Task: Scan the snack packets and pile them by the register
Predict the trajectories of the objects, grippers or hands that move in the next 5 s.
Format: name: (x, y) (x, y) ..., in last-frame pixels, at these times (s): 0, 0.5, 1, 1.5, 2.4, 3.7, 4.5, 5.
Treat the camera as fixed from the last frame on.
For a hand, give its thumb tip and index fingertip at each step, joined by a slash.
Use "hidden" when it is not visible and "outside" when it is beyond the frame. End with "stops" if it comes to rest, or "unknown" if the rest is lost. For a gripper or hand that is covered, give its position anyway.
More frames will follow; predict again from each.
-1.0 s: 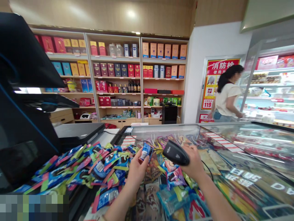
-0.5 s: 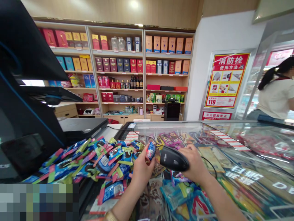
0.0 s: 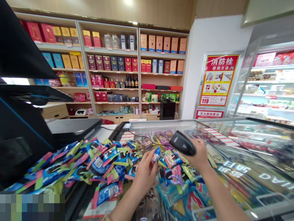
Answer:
black handheld barcode scanner: (183, 144) (185, 142) (180, 144) (179, 146) (172, 156) (181, 147) (182, 148) (179, 153)
blue snack packet: hidden hidden hidden (142, 162) (142, 152) hidden hidden hidden
blue snack packet with green ends: hidden hidden hidden hidden hidden hidden (147, 152) (142, 149)
left hand: (155, 162)/(157, 149) (166, 179)/(166, 158) (141, 176)/(143, 168) (141, 166)/(143, 163) (144, 153)/(136, 156) (142, 163)/(141, 151) (147, 157)/(146, 146) (139, 148)/(138, 144)
right hand: (182, 150)/(183, 146) (184, 148)/(186, 146) (180, 150)/(182, 147) (180, 151)/(179, 147) (172, 161)/(175, 160) (182, 152)/(181, 148) (183, 154)/(181, 147) (179, 157)/(177, 152)

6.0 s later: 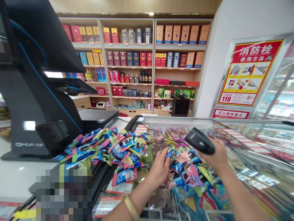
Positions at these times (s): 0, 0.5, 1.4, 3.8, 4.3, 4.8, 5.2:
black handheld barcode scanner: (200, 141) (197, 142) (191, 143) (194, 145) (193, 146) (192, 148) (189, 148)
blue snack packet with pink ends: (124, 176) (124, 176) (131, 180) hidden hidden hidden hidden
left hand: (168, 157)/(170, 148) (161, 165)/(161, 146) (129, 186)/(129, 170) unknown
right hand: (198, 147)/(199, 143) (195, 147)/(197, 144) (193, 149)/(193, 146) (194, 151)/(192, 145) (194, 151)/(192, 147) (193, 152)/(190, 147) (191, 152)/(190, 150)

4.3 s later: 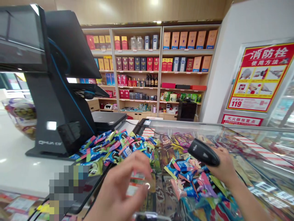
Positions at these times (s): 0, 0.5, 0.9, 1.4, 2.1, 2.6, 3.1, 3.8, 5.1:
black handheld barcode scanner: (204, 153) (202, 155) (200, 155) (196, 156) (194, 156) (207, 147) (209, 147) (206, 149) (202, 153)
blue snack packet with pink ends: hidden hidden (139, 139) (163, 143) (164, 144) (183, 161) hidden hidden hidden
blue snack packet with green ends: hidden hidden (159, 157) (159, 157) (159, 157) (159, 157) (159, 157) (166, 149) (178, 160)
left hand: (142, 164)/(142, 153) (138, 149)/(142, 143) (135, 136)/(139, 136) (163, 144)/(157, 141) (167, 148)/(158, 144) (185, 168)/(185, 159) (172, 165)/(172, 149) (168, 155)/(167, 145) (175, 166)/(179, 154)
right hand: (205, 158)/(203, 154) (203, 159)/(200, 154) (202, 159)/(200, 156) (196, 161)/(195, 157) (196, 162)/(194, 156) (208, 153)/(208, 148) (209, 153)/(210, 149) (209, 155)/(207, 151) (204, 158)/(202, 152)

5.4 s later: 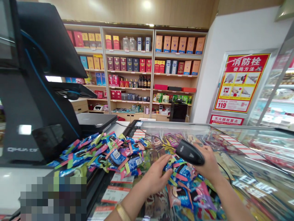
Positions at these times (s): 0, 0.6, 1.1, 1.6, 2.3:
black handheld barcode scanner: (190, 153) (190, 153) (190, 154) (185, 158) (191, 152)
blue snack packet with green ends: (134, 163) (139, 158) (148, 150) (154, 152) (163, 155)
left hand: (169, 170)/(171, 155) (137, 165)/(137, 156) (153, 152)/(146, 143) (155, 159)/(153, 143) (161, 161)/(160, 143)
right hand: (191, 157)/(189, 151) (191, 158)/(189, 150) (191, 159)/(189, 154) (189, 163)/(185, 159) (192, 158)/(190, 154)

